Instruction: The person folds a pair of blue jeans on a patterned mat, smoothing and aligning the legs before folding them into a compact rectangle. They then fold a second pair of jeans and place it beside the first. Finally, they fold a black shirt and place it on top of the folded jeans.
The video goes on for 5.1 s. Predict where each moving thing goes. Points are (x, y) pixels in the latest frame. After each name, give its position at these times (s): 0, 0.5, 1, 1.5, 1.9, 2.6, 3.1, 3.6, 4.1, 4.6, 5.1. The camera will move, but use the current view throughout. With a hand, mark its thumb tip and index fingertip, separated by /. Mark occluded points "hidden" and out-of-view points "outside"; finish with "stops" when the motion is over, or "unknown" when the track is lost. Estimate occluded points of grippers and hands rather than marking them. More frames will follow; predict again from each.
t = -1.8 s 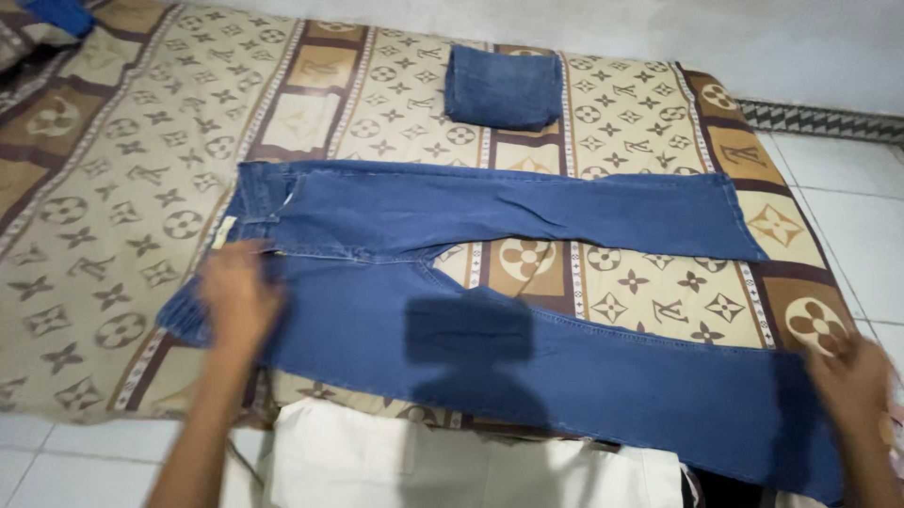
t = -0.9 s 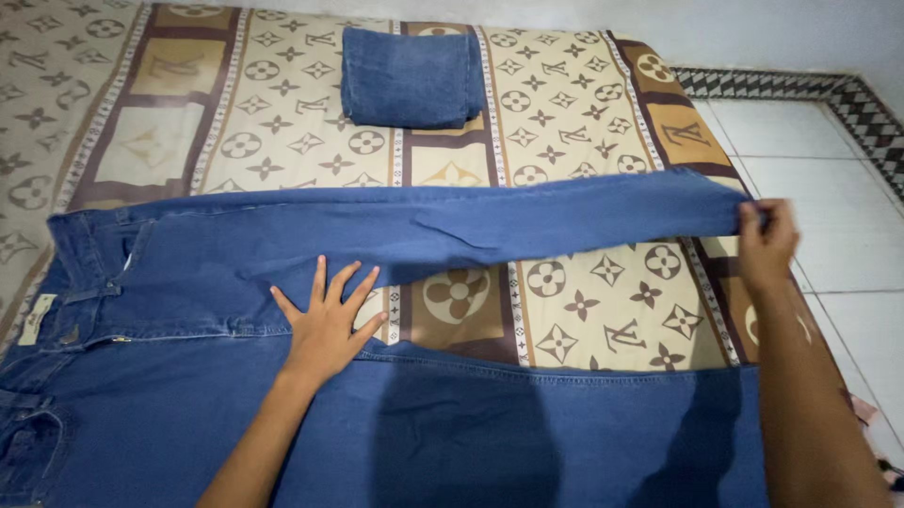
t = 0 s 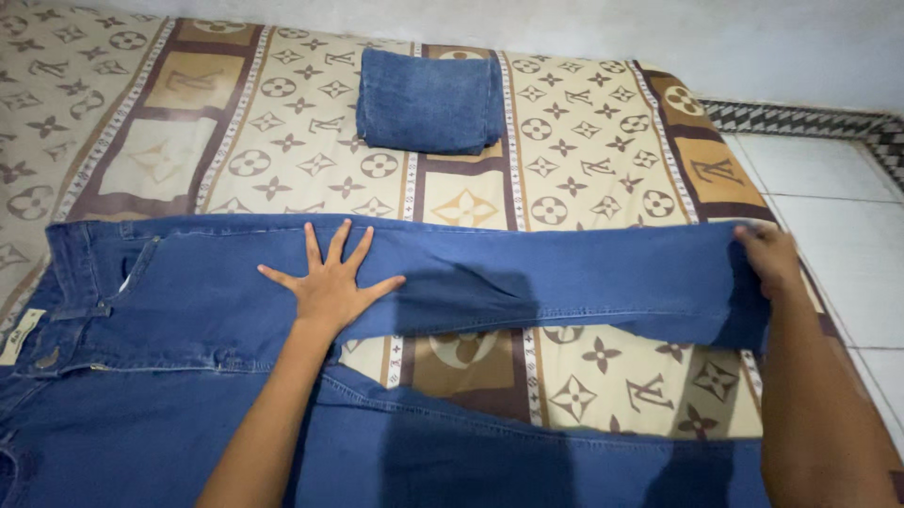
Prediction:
blue jeans with brown waist patch: (367, 332) (359, 319) (363, 317) (379, 334) (372, 345) (387, 335) (359, 425) (377, 473) outside outside outside
left hand: (400, 280)/(366, 230) (322, 210)/(309, 202) (368, 231)/(360, 206) (422, 321)/(387, 246) (400, 282)/(395, 241) (403, 297)/(389, 261) outside/(145, 453) outside outside outside outside
right hand: (735, 227)/(743, 236) (746, 187)/(743, 192) (707, 215)/(740, 197) (672, 296)/(704, 264) (393, 285)/(402, 242) (652, 274)/(680, 251) outside/(603, 453) outside outside outside outside

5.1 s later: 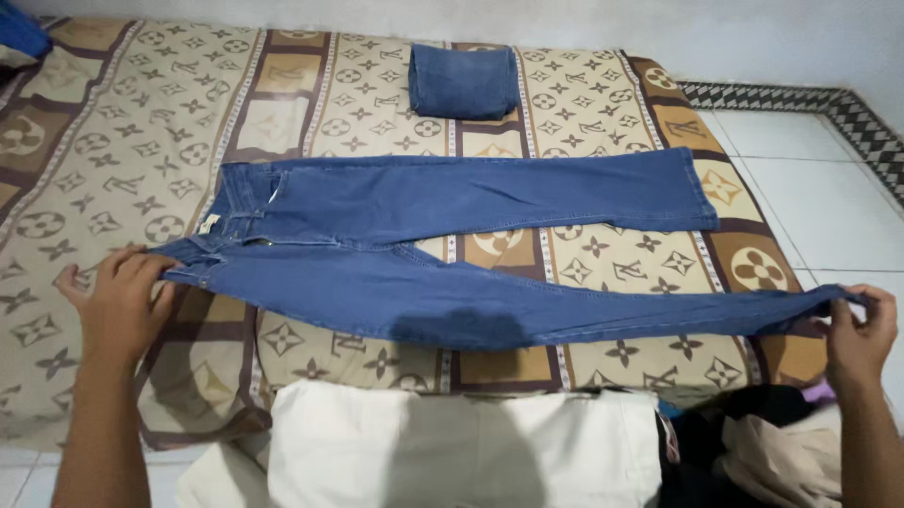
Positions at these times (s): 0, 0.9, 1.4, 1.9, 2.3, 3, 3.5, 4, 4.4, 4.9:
blue jeans with brown waist patch: (445, 275) (442, 168) (424, 182) (447, 199) (439, 288) (425, 286) (428, 296) (422, 300) (436, 295) (459, 282)
left hand: (170, 288)/(165, 272) (232, 137)/(207, 126) (211, 160)/(195, 192) (181, 165)/(155, 194) (177, 256)/(134, 266) (403, 345)/(393, 269) (482, 290)/(479, 260) (481, 289)/(478, 258) (478, 285)/(474, 254) (480, 278)/(476, 249)
right hand: (834, 300)/(848, 300) (697, 118)/(708, 119) (656, 146)/(682, 161) (747, 137)/(755, 160) (746, 237)/(775, 249) (727, 272)/(771, 244) (482, 306)/(492, 268) (704, 315)/(732, 291) (682, 270)/(705, 244) (710, 239)/(731, 217)

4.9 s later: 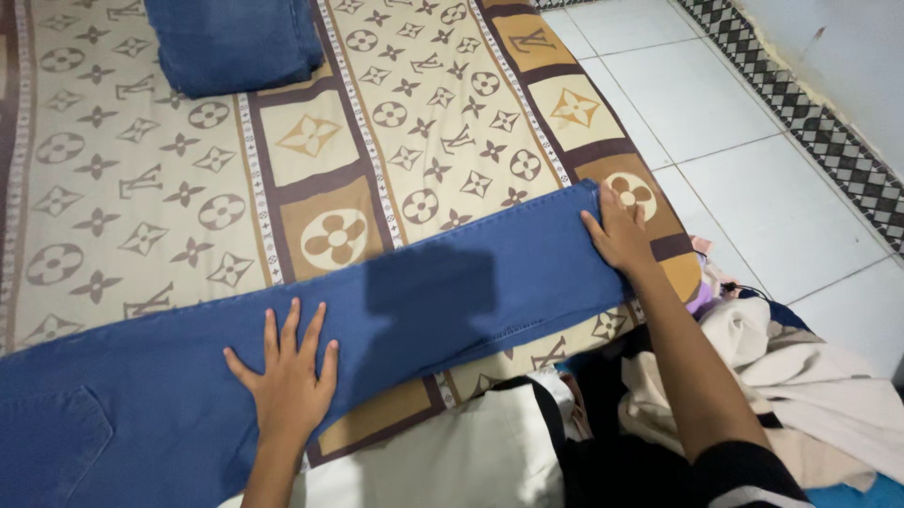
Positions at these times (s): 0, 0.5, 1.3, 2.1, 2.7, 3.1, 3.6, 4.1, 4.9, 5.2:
blue jeans with brown waist patch: (311, 353) (275, 375) (289, 373) (275, 380) (282, 365) (336, 350) (333, 340) (313, 353) (240, 379) (214, 421)
left hand: (333, 346)/(319, 307) (341, 349)/(324, 309) (124, 439)/(95, 392) outside (474, 294)/(441, 260) (563, 268)/(541, 233) (557, 262)/(530, 229) (542, 259)/(516, 231) (543, 355)/(535, 346) (457, 319)/(429, 281)
right hand: (585, 215)/(601, 183) (457, 274)/(471, 222) (322, 363)/(323, 309) (359, 329)/(364, 279) (654, 256)/(671, 243) (634, 243)/(642, 229) (632, 232)/(637, 235) (564, 225)/(578, 217) (452, 286)/(458, 268) (531, 259)/(528, 247)

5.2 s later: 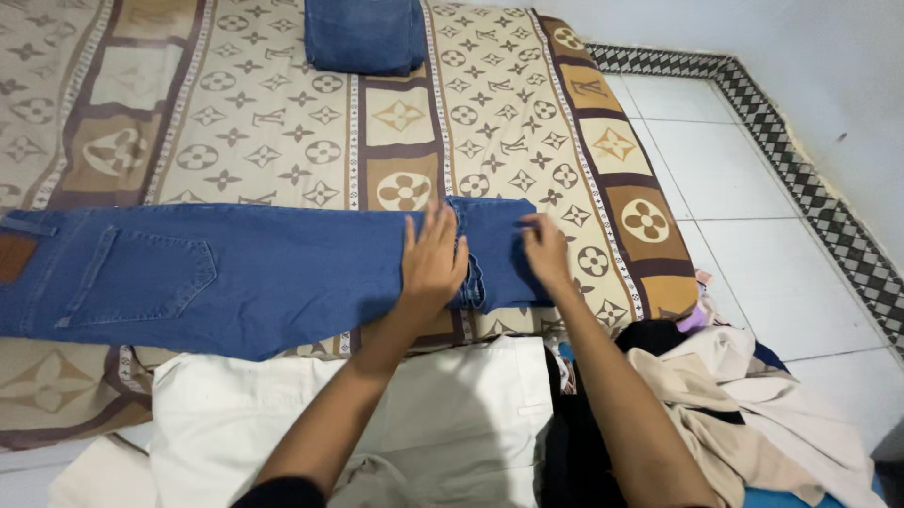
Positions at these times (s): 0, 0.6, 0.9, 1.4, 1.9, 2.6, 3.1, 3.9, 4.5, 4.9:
blue jeans with brown waist patch: (275, 275) (288, 267) (284, 267) (225, 261) (210, 268) (263, 271) (264, 271) (365, 255) (302, 250) (305, 254)
left hand: (462, 242)/(449, 212) (445, 252)/(434, 220) (440, 247)/(436, 224) (436, 267)/(432, 248) (442, 282)/(434, 260) (364, 306)/(358, 285) (337, 261)/(333, 234) (443, 268)/(441, 235) (435, 278)/(426, 251) (431, 274)/(419, 253)
right hand: (527, 227)/(527, 219) (526, 232)/(541, 239) (509, 210)/(514, 197) (354, 228)/(367, 195) (308, 237)/(327, 211) (370, 239)/(368, 241) (444, 251)/(443, 263) (523, 219)/(552, 191) (276, 217)/(257, 189) (274, 233)/(272, 212)

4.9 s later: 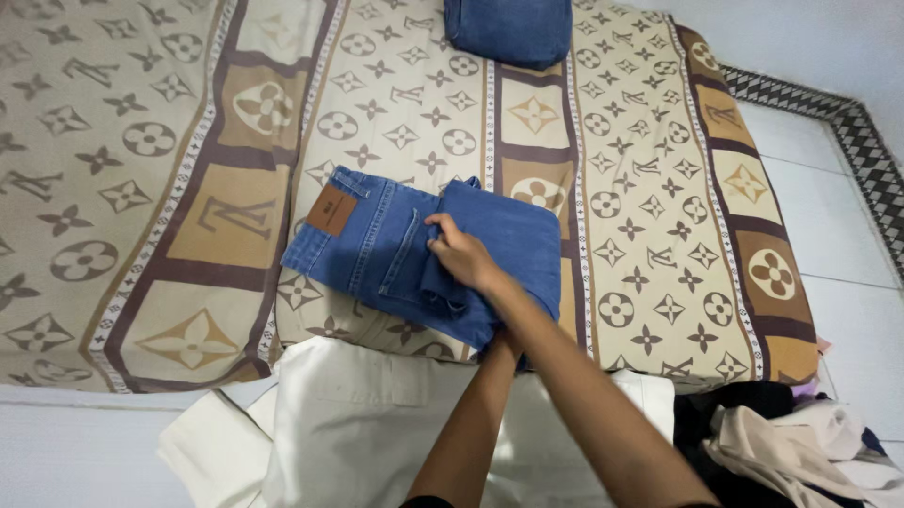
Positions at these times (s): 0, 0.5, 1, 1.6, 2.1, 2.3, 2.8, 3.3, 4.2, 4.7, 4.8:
blue jeans with brown waist patch: (431, 261) (455, 286) (475, 300) (470, 299) (436, 282) (397, 285) (406, 272) (420, 274) (540, 155) outside outside
left hand: (541, 302)/(530, 276) (579, 314)/(565, 276) (536, 356)/(535, 344) (458, 276)/(465, 241) (447, 293)/(448, 269) (436, 311)/(416, 273) (396, 331)/(427, 303) (444, 320)/(434, 303) (456, 171)/(465, 172) (497, 173)/(487, 144) (498, 171)/(488, 141)
right hand: (430, 245)/(428, 221) (523, 373)/(531, 295) (541, 346)/(550, 300) (596, 313)/(615, 320) (443, 245)/(455, 247) (368, 287)/(365, 237) (350, 299)/(350, 244) (481, 283)/(497, 261) (567, 191)/(541, 180) (553, 8)/outside (546, 3)/outside

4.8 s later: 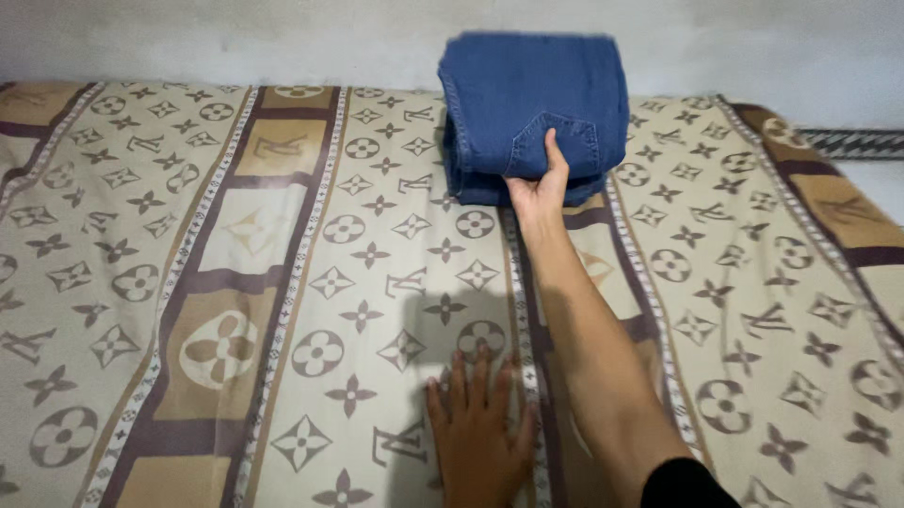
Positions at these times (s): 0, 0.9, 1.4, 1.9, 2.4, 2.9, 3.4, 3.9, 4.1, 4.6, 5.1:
black garment: outside outside outside outside outside outside outside (545, 491) outside (515, 483) (460, 467)
left hand: (532, 405)/(505, 357) outside unknown
right hand: (551, 132)/(530, 124) outside unknown

